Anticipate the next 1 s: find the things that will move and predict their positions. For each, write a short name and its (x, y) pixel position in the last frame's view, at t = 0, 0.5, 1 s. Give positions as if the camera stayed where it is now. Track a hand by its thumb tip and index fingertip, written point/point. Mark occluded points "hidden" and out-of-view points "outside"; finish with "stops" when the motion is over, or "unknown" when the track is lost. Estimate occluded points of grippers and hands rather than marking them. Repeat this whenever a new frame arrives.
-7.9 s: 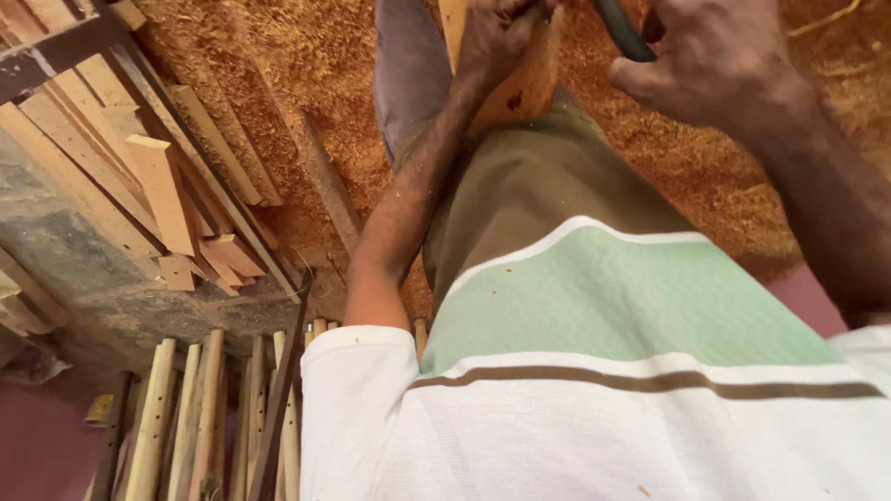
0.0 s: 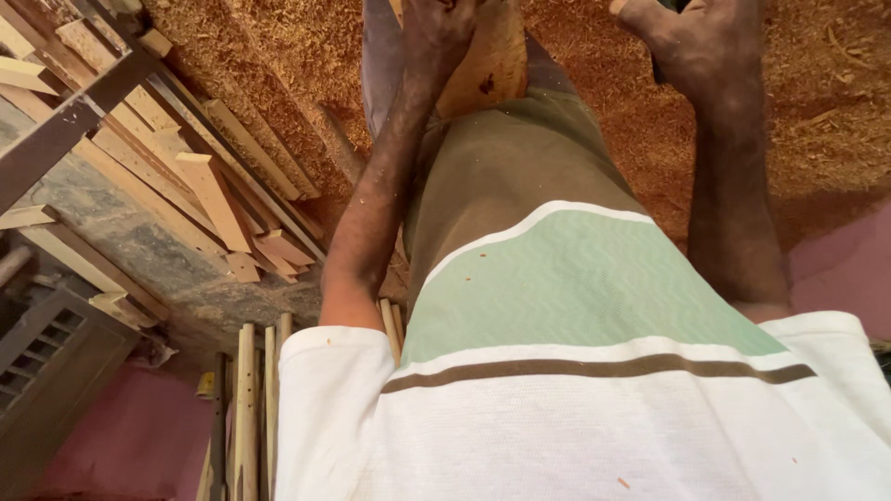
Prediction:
pliers with dark green handles: (668, 8) (650, 13) (595, 30)
right hand: outside/(640, 17) (607, 20)/(644, 42) (577, 57)/(598, 16)

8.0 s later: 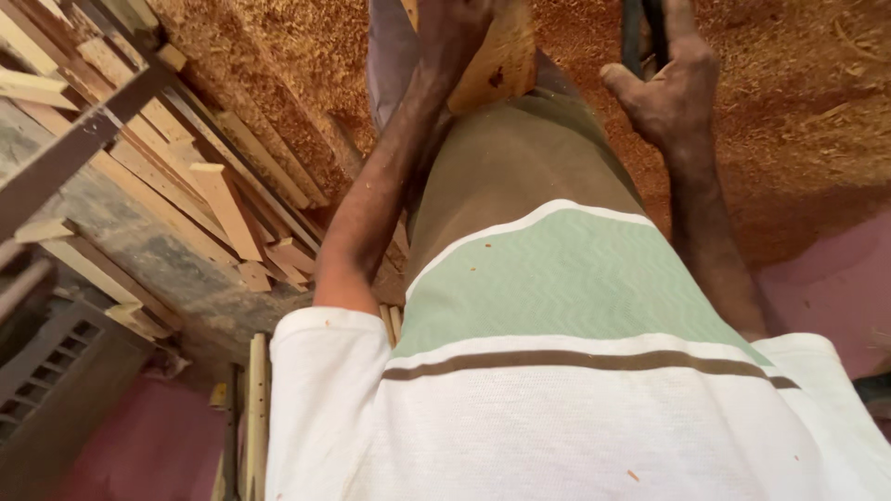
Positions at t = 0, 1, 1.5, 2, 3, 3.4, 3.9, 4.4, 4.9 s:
pliers with dark green handles: (640, 28) (596, 15) (614, 26) (607, 81) (560, 127) (563, 124) (543, 90) (588, 91) (501, 77)
left hand: outside outside/(507, 6) outside outside (513, 12)/(510, 5) (492, 31)/(487, 21) (490, 17)/(481, 16) (494, 18)/(487, 12) (484, 26)/(479, 23)
right hand: (611, 68)/outside (598, 45)/(614, 24) (587, 57)/(614, 25) (576, 89)/(625, 48) (534, 138)/(565, 123) (542, 134)/(559, 121) (536, 126)/(548, 82) (566, 111)/(580, 88) (497, 133)/(518, 78)

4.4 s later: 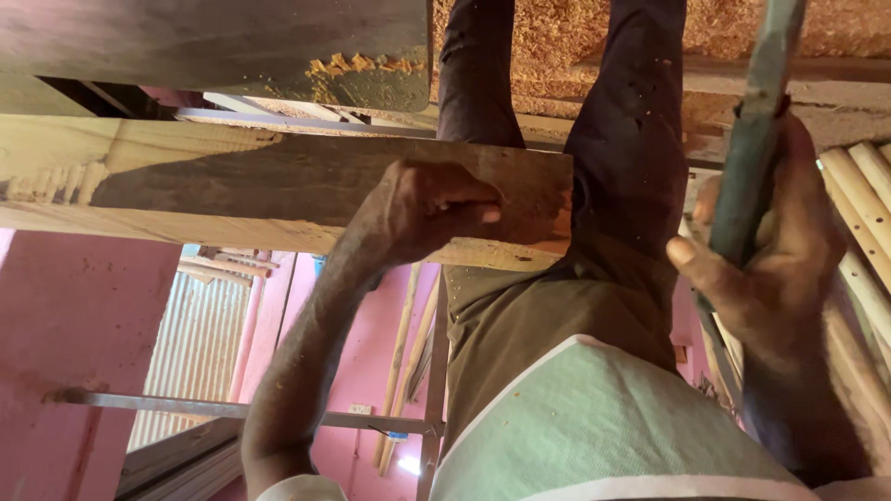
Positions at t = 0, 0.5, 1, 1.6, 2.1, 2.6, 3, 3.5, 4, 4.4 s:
pliers with dark green handles: (753, 146) (570, 214) (758, 166) (758, 181) (711, 164) (596, 206) (736, 155) (760, 158) (759, 157) (768, 145)
left hand: (494, 212)/(494, 197) (504, 204)/(507, 189) (517, 179)/(518, 153) (550, 164)/(552, 146) (544, 185)/(547, 168) (540, 194)/(547, 172) (510, 190)/(513, 173) (543, 166)/(544, 149) (527, 163)/(523, 150) (520, 158)/(517, 143)
right hand: (667, 246)/(746, 132) (586, 290)/(600, 195) (690, 221)/(778, 124) (692, 239)/(781, 132) (652, 239)/(709, 135) (624, 255)/(643, 166) (686, 223)/(746, 118) (708, 227)/(777, 110) (706, 220)/(772, 116) (713, 212)/(785, 110)

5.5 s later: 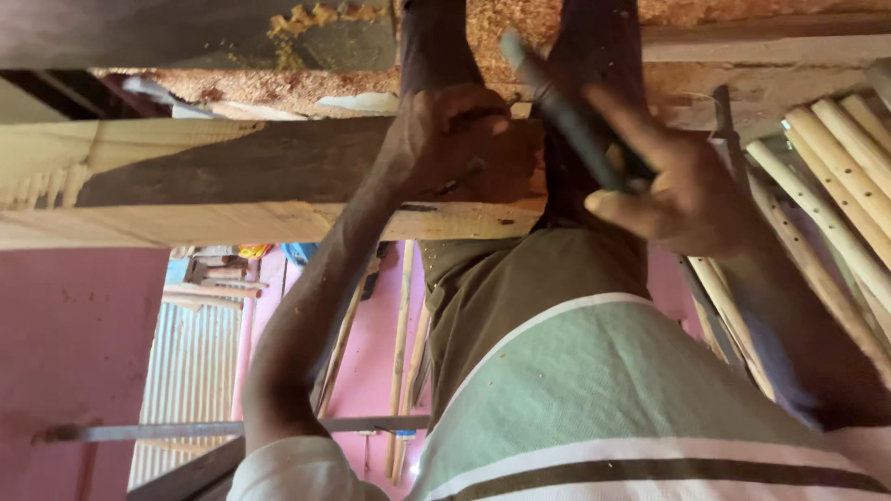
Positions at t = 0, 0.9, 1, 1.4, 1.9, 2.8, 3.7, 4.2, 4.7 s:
pliers with dark green handles: (574, 118) (743, 66) (722, 72) (708, 76) (722, 105) (544, 128) (729, 54) (697, 40) (530, 139)
left hand: (504, 128)/(501, 113) (483, 169)/(482, 151) (464, 154)/(462, 137) (474, 144)/(468, 124) (483, 151)/(475, 128) (482, 135)/(480, 121) (489, 124)/(484, 106) (483, 127)/(479, 105) (484, 145)/(488, 125)
right hand: (607, 210)/(618, 112) (689, 124)/(754, 6) (684, 125)/(741, 15) (670, 140)/(720, 25) (621, 182)/(678, 90) (562, 203)/(571, 110) (688, 127)/(747, 12) (646, 143)/outside (579, 215)/(569, 95)

